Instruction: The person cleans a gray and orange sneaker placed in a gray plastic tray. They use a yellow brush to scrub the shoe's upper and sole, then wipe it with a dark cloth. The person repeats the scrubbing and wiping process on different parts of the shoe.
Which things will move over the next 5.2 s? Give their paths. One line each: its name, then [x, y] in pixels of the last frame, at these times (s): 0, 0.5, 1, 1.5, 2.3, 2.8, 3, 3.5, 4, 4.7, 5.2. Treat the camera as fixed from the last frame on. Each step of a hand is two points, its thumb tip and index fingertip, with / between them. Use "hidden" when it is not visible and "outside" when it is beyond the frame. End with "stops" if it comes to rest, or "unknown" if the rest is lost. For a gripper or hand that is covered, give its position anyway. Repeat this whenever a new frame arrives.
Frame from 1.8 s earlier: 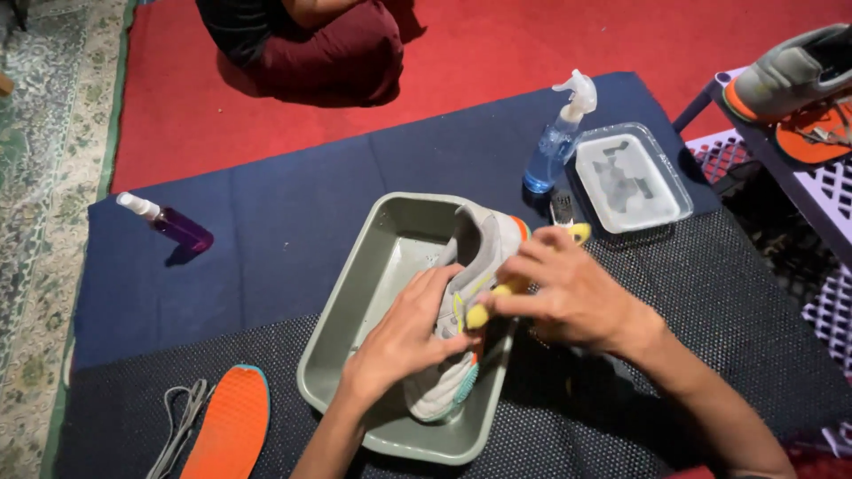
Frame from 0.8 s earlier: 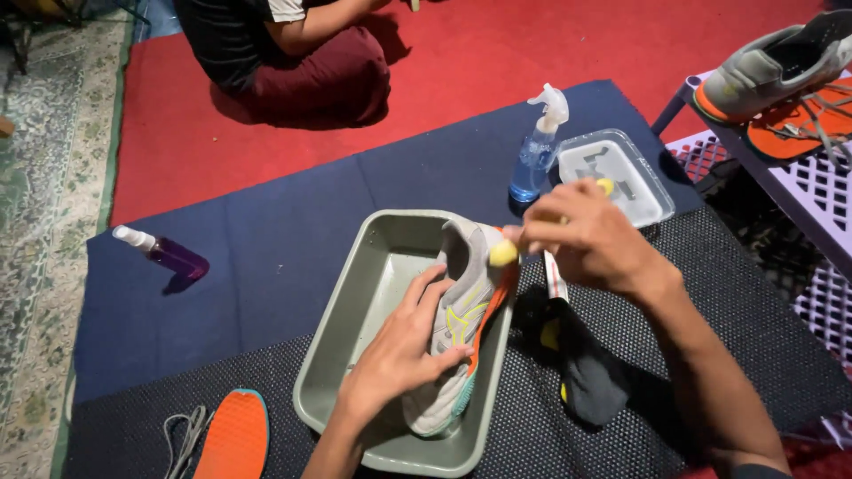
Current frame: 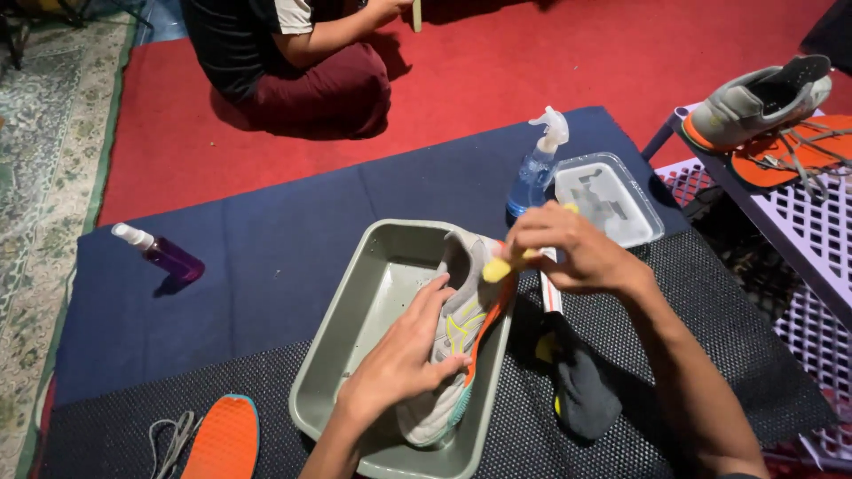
gray and orange sneaker: [462, 333] [462, 332] [457, 333] [456, 331] [452, 327] stops
yellow brush: [532, 241] [534, 234] [543, 245] [550, 242] [555, 239] [553, 247] [553, 241] [546, 254] [540, 259] [522, 275] [532, 274]
left hand: [461, 360]/[453, 294] [461, 358]/[453, 293] [456, 359]/[448, 293] [456, 356]/[447, 291] [440, 352]/[434, 275] [449, 352]/[425, 269] stops
right hand: [538, 266]/[520, 264] [541, 253]/[517, 248] [555, 269]/[538, 264] [544, 253]/[524, 267] [531, 254]/[523, 265] [548, 253]/[528, 267] [545, 240]/[514, 254] [542, 259]/[511, 277] [532, 264]/[505, 282] [502, 279]/[490, 304] [526, 282]/[500, 297]

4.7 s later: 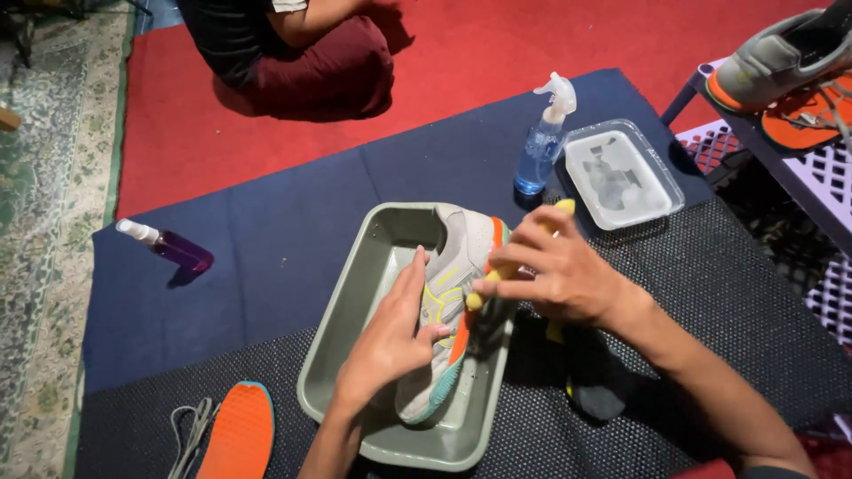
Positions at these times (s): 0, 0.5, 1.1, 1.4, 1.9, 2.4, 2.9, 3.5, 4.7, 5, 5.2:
yellow brush: [520, 254] [532, 252] [535, 240] [547, 224] [545, 226] [544, 232] [529, 251] [537, 230] [535, 242] [546, 224] [537, 237]
right hand: [499, 259]/[489, 287] [527, 261]/[500, 278] [523, 249]/[509, 267] [541, 228]/[518, 251] [543, 235]/[523, 254] [543, 242]/[518, 256] [524, 263]/[495, 276] [535, 242]/[498, 249] [526, 244]/[496, 271] [540, 229]/[520, 252] [527, 243]/[510, 269]

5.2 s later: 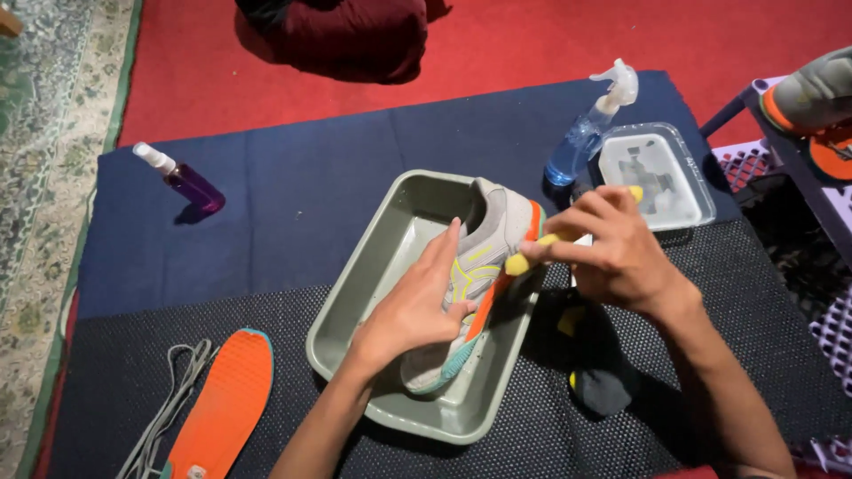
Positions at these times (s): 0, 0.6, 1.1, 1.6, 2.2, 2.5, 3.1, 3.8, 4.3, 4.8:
yellow brush: [575, 230] [570, 213] [578, 204] [543, 244] [564, 239] [539, 266] [532, 282] [524, 293] [527, 296] [535, 281]
left hand: [469, 309]/[454, 220] [473, 311]/[462, 230] [473, 315]/[462, 240] [477, 312]/[468, 240] [477, 318]/[473, 254] [479, 329]/[473, 258] [446, 322]/[487, 265] [435, 304]/[483, 261] [452, 282]/[487, 266] [451, 282]/[487, 273]
right hand: [563, 236]/[542, 258] [551, 215]/[534, 229] [556, 210]/[549, 218] [534, 255]/[517, 270] [551, 260]/[510, 261] [527, 285]/[498, 287] [506, 305]/[471, 288] [504, 310]/[462, 293] [496, 315]/[467, 302] [521, 306]/[475, 286]

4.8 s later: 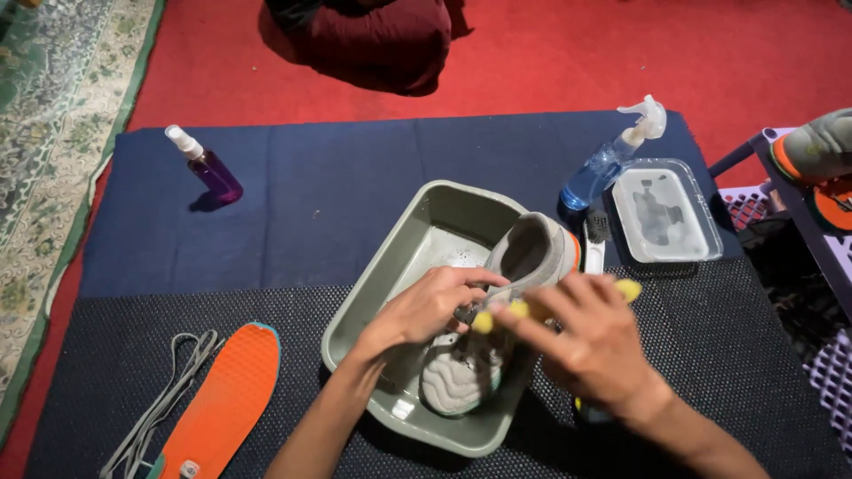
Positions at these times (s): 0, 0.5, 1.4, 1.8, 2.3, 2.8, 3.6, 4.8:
gray and orange sneaker: [495, 314] [495, 314] [486, 315] [484, 315] [489, 315] [497, 314] [499, 317] [509, 325]
yellow brush: [556, 306] [559, 307] [558, 311] [556, 317] [563, 304] [555, 318] [603, 308] [640, 287]
left hand: [472, 298]/[506, 293] [471, 299]/[508, 296] [475, 299]/[502, 296] [470, 299]/[498, 294] [465, 304]/[501, 295] [459, 307]/[502, 298] [461, 311]/[494, 294] [490, 331]/[498, 299]
right hand: [538, 330]/[497, 304] [537, 327]/[500, 308] [551, 330]/[501, 309] [547, 330]/[504, 317] [544, 332]/[507, 305] [516, 332]/[489, 315] [573, 325]/[542, 322] [622, 332]/[571, 298]

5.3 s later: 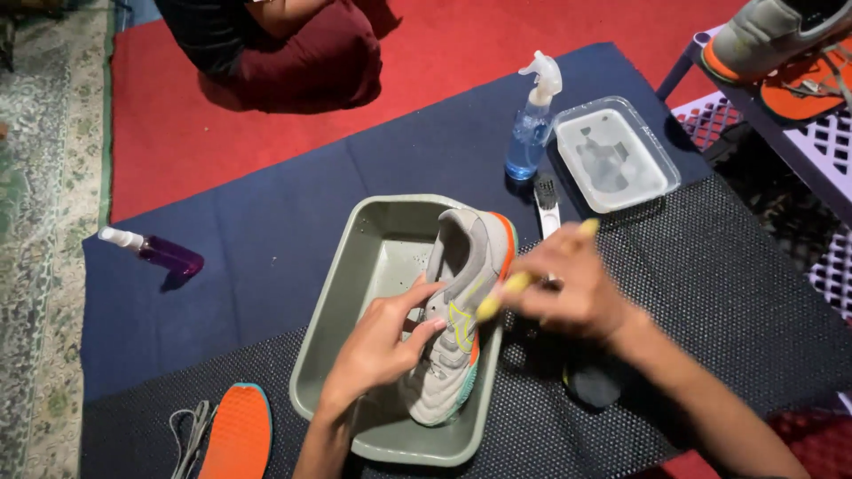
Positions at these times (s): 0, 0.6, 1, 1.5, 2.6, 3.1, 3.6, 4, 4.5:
gray and orange sneaker: [458, 315] [470, 315] [471, 310] [486, 306] [456, 309] [435, 306] [437, 311] [434, 310] [428, 320]
yellow brush: [538, 269] [668, 200] [670, 207] [675, 220] [649, 262] stops
dark gray cloth: [588, 365] [588, 365] [588, 365] [588, 365] [534, 380] [526, 368] [525, 393] [525, 414] [548, 359]
left hand: [435, 329]/[441, 289] [446, 324]/[448, 276] [499, 228]/[469, 247] [475, 366]/[469, 344] [475, 412]/[478, 363] [472, 398]/[483, 345] [487, 391]/[481, 336] [457, 383]/[473, 336] [499, 379]/[491, 331]
right hand: [506, 296]/[502, 296] [654, 210]/[639, 178] [650, 213]/[658, 178] [645, 248]/[666, 223] [514, 430]/[494, 411] [504, 432]/[483, 364] [488, 435]/[484, 382] [499, 432]/[477, 412] [552, 402]/[514, 322]

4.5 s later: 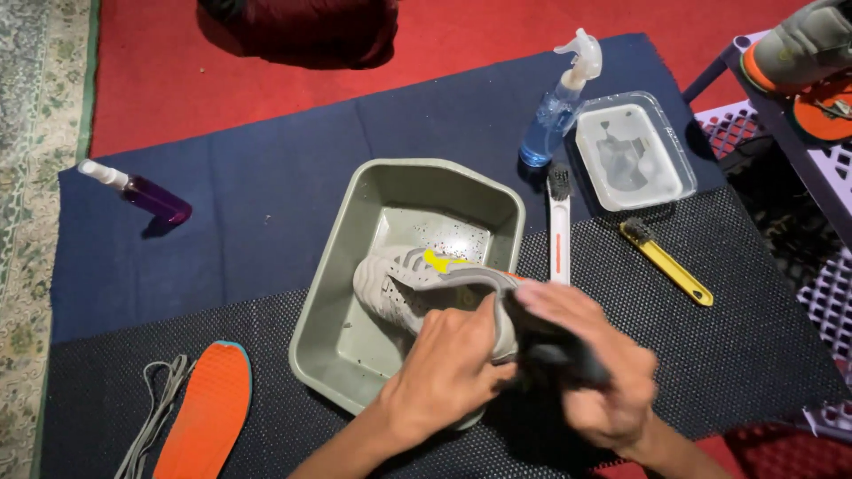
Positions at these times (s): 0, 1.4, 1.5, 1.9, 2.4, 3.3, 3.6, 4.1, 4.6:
gray and orange sneaker: [439, 295] [473, 316] [470, 315] [465, 311] [456, 302] [453, 308] [446, 305] [449, 299] [455, 297]
dark gray cloth: [556, 349] [559, 314] [545, 320] [538, 329] [546, 279] [582, 236] [510, 306] [561, 261] [562, 272]
left hand: [508, 365]/[505, 315] [473, 243]/[534, 270] [468, 247]/[522, 275] [519, 250]/[489, 280] [483, 253]/[483, 209] [485, 213]/[519, 204] [486, 212]/[518, 202] [483, 210]/[510, 196] [478, 209]/[508, 197]
right hand: [561, 393]/[535, 308] [547, 385]/[509, 293] [551, 381]/[507, 297] [549, 377]/[516, 306] [545, 297]/[524, 242] [593, 248]/[563, 211] [503, 312]/[477, 299] [532, 272]/[510, 254] [527, 288]/[511, 279]

